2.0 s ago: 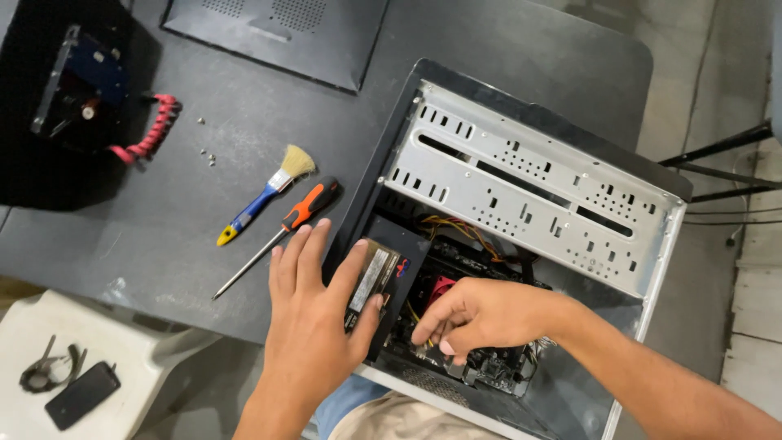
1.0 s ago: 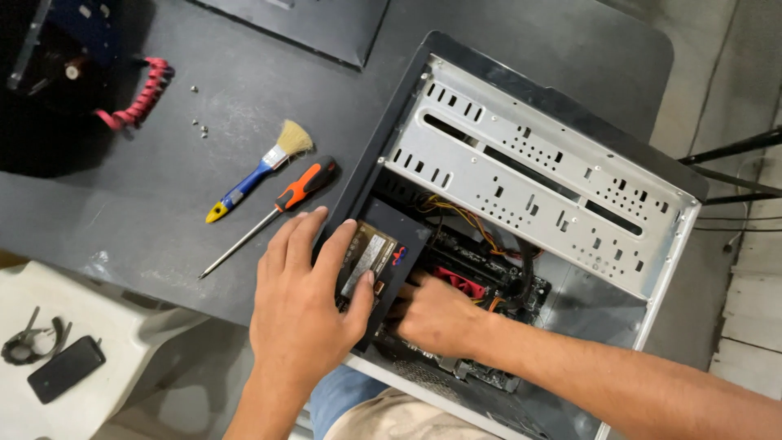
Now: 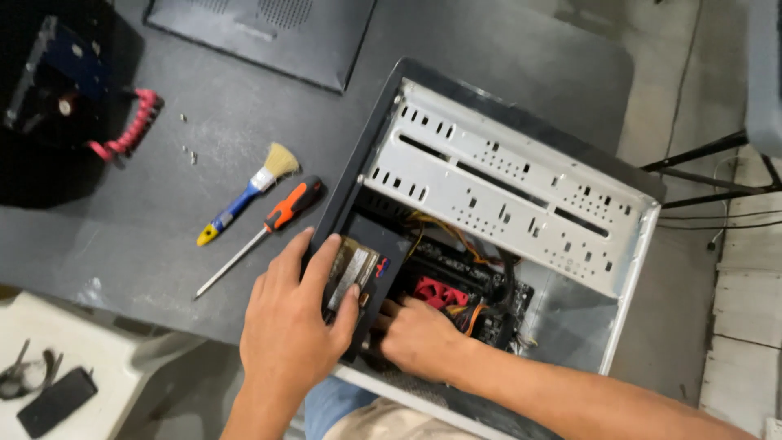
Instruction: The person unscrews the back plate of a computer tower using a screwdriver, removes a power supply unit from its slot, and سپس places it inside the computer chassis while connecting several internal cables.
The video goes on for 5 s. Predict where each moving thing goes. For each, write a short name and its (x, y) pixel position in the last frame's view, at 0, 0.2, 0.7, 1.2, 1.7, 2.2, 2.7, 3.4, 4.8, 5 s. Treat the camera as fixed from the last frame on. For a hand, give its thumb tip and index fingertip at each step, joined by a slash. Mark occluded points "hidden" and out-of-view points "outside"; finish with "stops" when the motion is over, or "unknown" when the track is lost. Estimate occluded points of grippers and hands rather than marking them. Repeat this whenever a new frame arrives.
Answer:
left hand: (351, 290)/(335, 238) (341, 301)/(342, 283) (412, 356)/(392, 303) (425, 328)/(390, 304) (425, 312)/(404, 296) (418, 326)/(393, 294) (420, 312)/(398, 296) (409, 326)/(387, 307) (367, 342)/(384, 288) (294, 234)/(298, 197)
right hand: (385, 349)/(382, 340) (443, 282)/(421, 274) (432, 249)/(397, 232) (425, 255)/(393, 233) (419, 264)/(389, 239) (410, 259)/(384, 240) (412, 250)/(391, 237) (409, 254)/(381, 230) (411, 253)/(385, 223) (421, 250)/(388, 212)

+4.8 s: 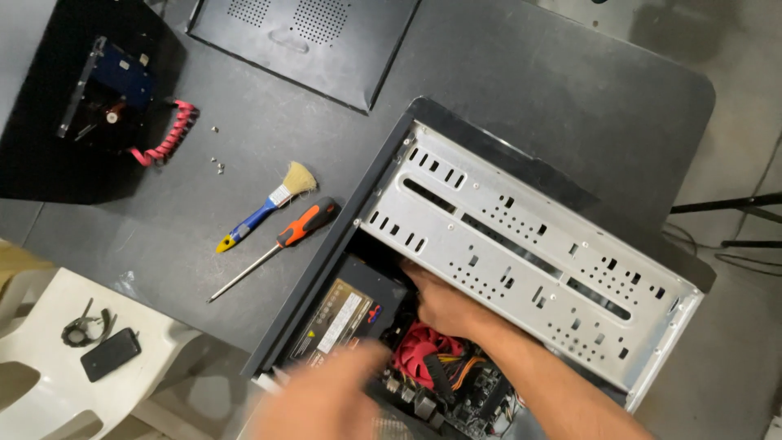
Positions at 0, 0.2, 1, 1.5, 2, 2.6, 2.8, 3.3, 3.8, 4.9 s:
open computer tower case: (483, 299) (483, 299) (483, 299) (483, 299) (483, 299) (483, 299) (483, 299) (483, 299) (483, 299) (514, 232)
black power supply unit: (347, 320) (347, 320) (354, 293) (371, 278) (370, 275) (372, 271) (362, 274) (357, 283) (351, 295) (390, 291)
left hand: (353, 409)/(383, 346) (276, 313)/(288, 269) (402, 313)/(406, 237) (391, 289)/(418, 236) (390, 279)/(427, 227) (397, 307)/(415, 226) (378, 328)/(406, 239) (380, 322)/(405, 240) (391, 314)/(402, 263) (447, 281)/(429, 220)
right hand: (424, 297)/(402, 261) (431, 304)/(403, 255) (380, 332)/(381, 295) (394, 335)/(385, 298) (394, 324)/(396, 304) (402, 318)/(405, 312) (397, 324)/(396, 303) (393, 321)/(393, 295) (405, 358)/(401, 332) (663, 270)/(693, 257)

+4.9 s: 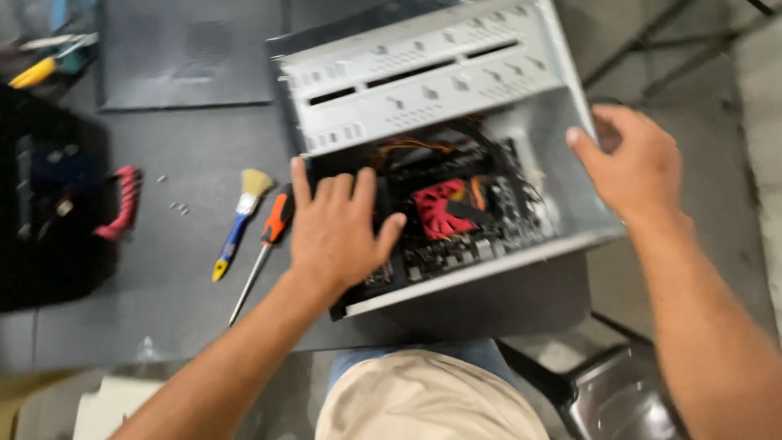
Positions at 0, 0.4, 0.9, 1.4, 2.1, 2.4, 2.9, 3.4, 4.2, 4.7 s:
open computer tower case: (440, 153) (433, 172) (482, 200) stops
black power supply unit: (357, 244) (377, 271) (413, 298) (413, 298) (413, 298) (413, 298) (413, 298) (413, 298) (417, 286) (404, 291)
orange and black screwdriver: (266, 244) (266, 244) (266, 244) (317, 302) (347, 356) (445, 436) outside outside (463, 405) (471, 404)
small silver screw: (182, 207) (182, 207) (182, 207) (232, 270) (283, 341) (318, 389) (350, 396) (405, 393) (442, 328) (443, 329)
left hand: (403, 217)/(366, 174) (393, 206)/(356, 206) (163, 306)/(170, 301) (218, 285)/(223, 270) (253, 359)/(263, 342) (291, 397)/(304, 413) (349, 387)/(347, 420) (407, 381)/(389, 405) (457, 242)/(395, 227) (421, 235)/(398, 223)
right hand: (574, 134)/(594, 115) (566, 299)/(564, 292) (372, 402)/(368, 397) (287, 351)/(286, 354) (335, 383)/(325, 377) outside outside outside (478, 413)/(471, 416) (483, 410)/(473, 408)

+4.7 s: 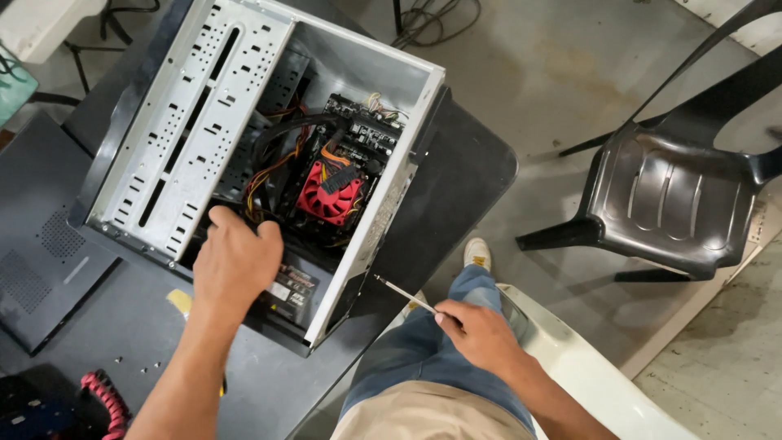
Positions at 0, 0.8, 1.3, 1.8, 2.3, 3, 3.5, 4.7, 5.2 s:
black power supply unit: (279, 281) (288, 279) (288, 280) (296, 282) (293, 285) (285, 282) (286, 284) (292, 286) (298, 286)
left hand: (257, 229)/(239, 233) (252, 222)/(238, 217) (258, 213)/(240, 222) (346, 289)/(319, 238) (314, 234)/(272, 232) (254, 221)/(251, 229) (287, 218)/(264, 237) (272, 226)/(270, 225) (273, 224)/(271, 222)
right hand: (440, 316)/(437, 320) (441, 306)/(436, 306) (444, 308)/(440, 308) (449, 314)/(444, 316) (446, 314)/(442, 316) (443, 314)/(437, 313) (445, 313)/(438, 314) (433, 304)/(434, 303) (420, 301)/(421, 296)

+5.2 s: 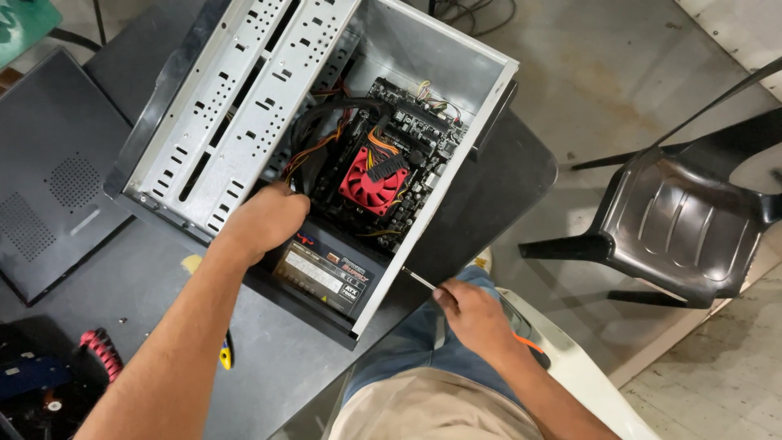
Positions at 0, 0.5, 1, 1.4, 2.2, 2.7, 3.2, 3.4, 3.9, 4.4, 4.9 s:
orange and black screwdriver: (474, 310) (483, 312) (488, 314) (490, 311) (487, 303) (483, 303) (485, 308) (484, 315) (483, 317) (476, 324) (474, 322)
left hand: (307, 204)/(300, 201) (302, 195)/(299, 197) (347, 234)/(336, 237) (315, 222)/(310, 218) (333, 231)/(328, 231) (312, 229)/(309, 228) (319, 227)/(311, 223) stops
right hand: (439, 294)/(439, 289) (442, 291)/(434, 284) (446, 292)/(440, 287) (447, 291)/(441, 286) (445, 290)/(438, 285) (442, 292)/(435, 286) (438, 291)/(434, 286) (437, 298)/(439, 289) (430, 292)/(432, 281) (421, 292)/(425, 284) (414, 290)/(419, 282)

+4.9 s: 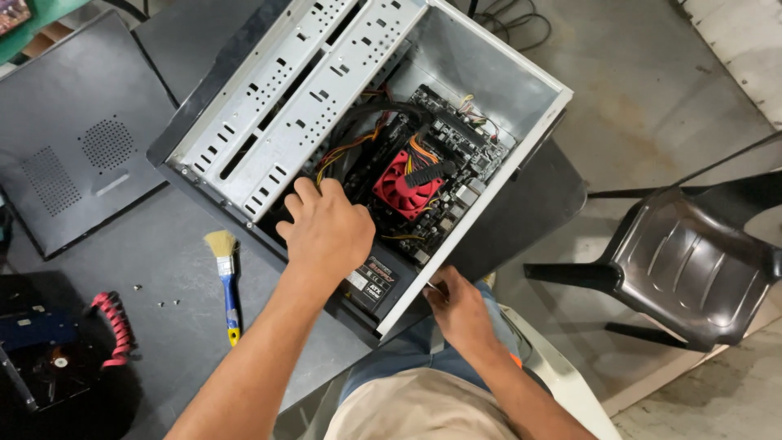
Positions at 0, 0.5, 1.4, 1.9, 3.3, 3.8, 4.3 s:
black power supply unit: (357, 266) (356, 273) (356, 276) (331, 248) stops
orange and black screwdriver: (483, 330) (486, 336) (478, 317) hidden (467, 357) (479, 364) (473, 363)
small silver screw: (137, 287) (137, 287) (137, 287) (137, 287) hidden (362, 374) (381, 321)
left hand: (347, 215)/(337, 205) (349, 208)/(321, 208) (335, 202)/(333, 204) (125, 334)/(127, 324) (325, 365)/(327, 369) (357, 364)/(354, 381) (320, 232)/(295, 215)
right hand: (427, 290)/(432, 283) (429, 289)/(432, 286) (427, 289)/(440, 276) (436, 276)/(436, 288) (464, 361)/(460, 354) (466, 369)/(461, 350) (460, 360)/(445, 348)

